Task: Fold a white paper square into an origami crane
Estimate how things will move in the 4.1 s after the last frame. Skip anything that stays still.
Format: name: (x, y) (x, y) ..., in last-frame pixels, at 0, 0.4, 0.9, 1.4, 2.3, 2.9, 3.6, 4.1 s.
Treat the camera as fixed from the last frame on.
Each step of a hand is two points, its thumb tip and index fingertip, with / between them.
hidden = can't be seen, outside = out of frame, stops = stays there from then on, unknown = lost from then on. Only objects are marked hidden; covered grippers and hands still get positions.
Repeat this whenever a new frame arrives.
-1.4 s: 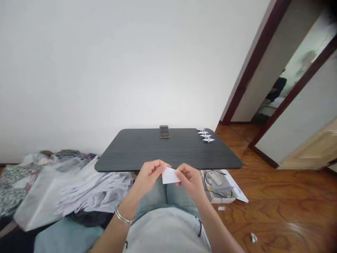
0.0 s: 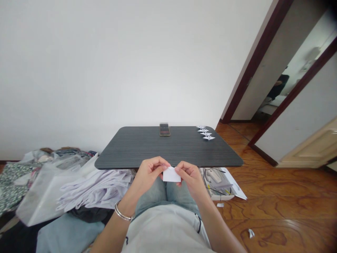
folded white paper: (171, 175) (171, 173) (169, 170) (170, 166) (171, 169) (172, 170) stops
left hand: (169, 167)/(170, 168) (172, 164)/(170, 162) (172, 162)/(170, 168) (175, 166)/(169, 164) (176, 169)/(172, 168) stops

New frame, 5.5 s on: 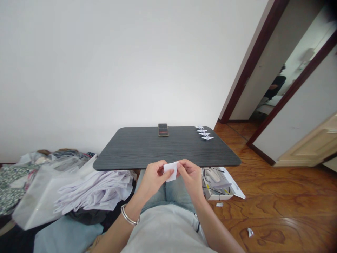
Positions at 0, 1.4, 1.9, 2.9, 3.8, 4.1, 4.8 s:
folded white paper: (171, 171) (170, 170) (169, 170) (170, 167) (167, 168) (169, 162) (168, 163)
left hand: (174, 170)/(170, 175) (175, 170)/(171, 175) (176, 170)/(170, 175) (171, 165)/(172, 169) (166, 163)/(169, 155) (169, 171)/(171, 160) (168, 167)/(170, 162)
right hand: (177, 164)/(175, 168) (178, 163)/(174, 168) (177, 164)/(175, 171) (177, 163)/(174, 164) (172, 172)/(175, 170) (174, 169)/(178, 169) (174, 167)/(178, 167)

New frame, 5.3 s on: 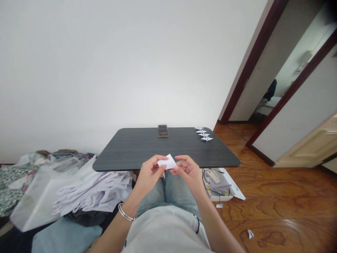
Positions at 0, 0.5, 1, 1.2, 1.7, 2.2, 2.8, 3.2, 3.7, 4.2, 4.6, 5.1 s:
folded white paper: (167, 162) (167, 165) (168, 170) (168, 171) (167, 170) (167, 169) (166, 168) (166, 168) (166, 167) (166, 169) (166, 169) (165, 165)
left hand: (167, 166)/(168, 161) (167, 164)/(168, 163) (169, 168)/(171, 166) (169, 168)/(171, 167) (168, 166)/(168, 170) (171, 166)/(167, 167) (168, 167)/(169, 164) (171, 169)/(169, 164) (170, 167)/(170, 163) (168, 166)/(168, 166) (167, 164)/(169, 165) (167, 164)/(162, 160)
right hand: (175, 166)/(176, 159) (173, 167)/(172, 166) (173, 168)/(172, 167) (171, 171)/(172, 168) (175, 167)/(174, 168) (176, 165)/(174, 167) (173, 166)/(173, 172) stops

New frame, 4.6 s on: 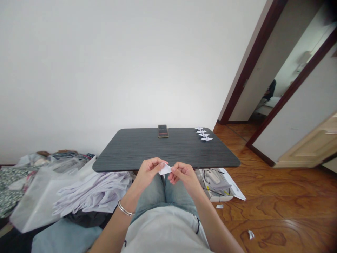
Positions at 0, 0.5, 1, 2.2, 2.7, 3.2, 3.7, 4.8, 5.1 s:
left hand: (167, 164)/(168, 165) (166, 164)/(162, 160) (166, 164)/(163, 168) (168, 164)/(163, 166) (166, 162)/(163, 167) (166, 164)/(162, 169) (165, 163)/(162, 168) stops
right hand: (171, 168)/(172, 174) (171, 165)/(172, 173) (170, 167)/(170, 172) (170, 167)/(172, 173) (169, 168)/(173, 174) (171, 167)/(170, 174) (172, 166)/(170, 171) (173, 166)/(172, 173) (177, 163)/(172, 171)

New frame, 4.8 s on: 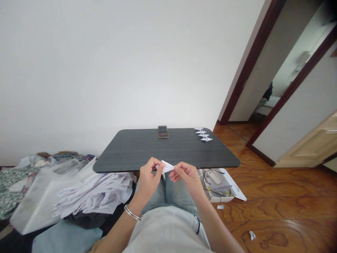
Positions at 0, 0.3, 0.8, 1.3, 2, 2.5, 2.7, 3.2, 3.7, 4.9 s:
left hand: (162, 164)/(162, 168) (162, 163)/(161, 168) (162, 163)/(161, 168) (164, 163)/(162, 169) (166, 164)/(166, 164) (169, 165)/(166, 165) (169, 165)/(167, 165) (170, 165)/(167, 167) (163, 159)/(168, 162) (166, 161)/(164, 168)
right hand: (174, 166)/(173, 174) (178, 164)/(173, 171) (178, 164)/(174, 173) (175, 167)/(174, 174) (173, 166)/(174, 174) (173, 166)/(173, 173) (172, 165)/(174, 172) (173, 167)/(174, 174) (173, 167)/(174, 174) (176, 167)/(173, 166)

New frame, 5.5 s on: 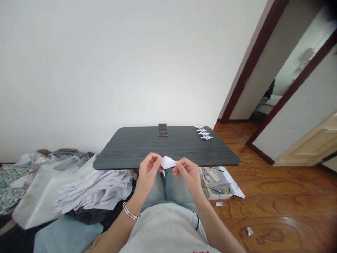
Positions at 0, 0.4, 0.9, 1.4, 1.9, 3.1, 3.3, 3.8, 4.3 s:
left hand: (163, 158)/(162, 162) (164, 160)/(163, 160) (166, 159)/(163, 165) (163, 160)/(162, 165) (163, 161)/(162, 166) (166, 160)/(165, 159) (168, 162)/(167, 158) (169, 164)/(166, 156) (170, 170)/(168, 155)
right hand: (176, 162)/(176, 169) (176, 163)/(175, 169) (176, 162)/(174, 170) (178, 160)/(174, 168) (174, 162)/(173, 170) (172, 164)/(173, 172) (172, 165)/(173, 171) (170, 167)/(172, 173) (172, 164)/(174, 171)

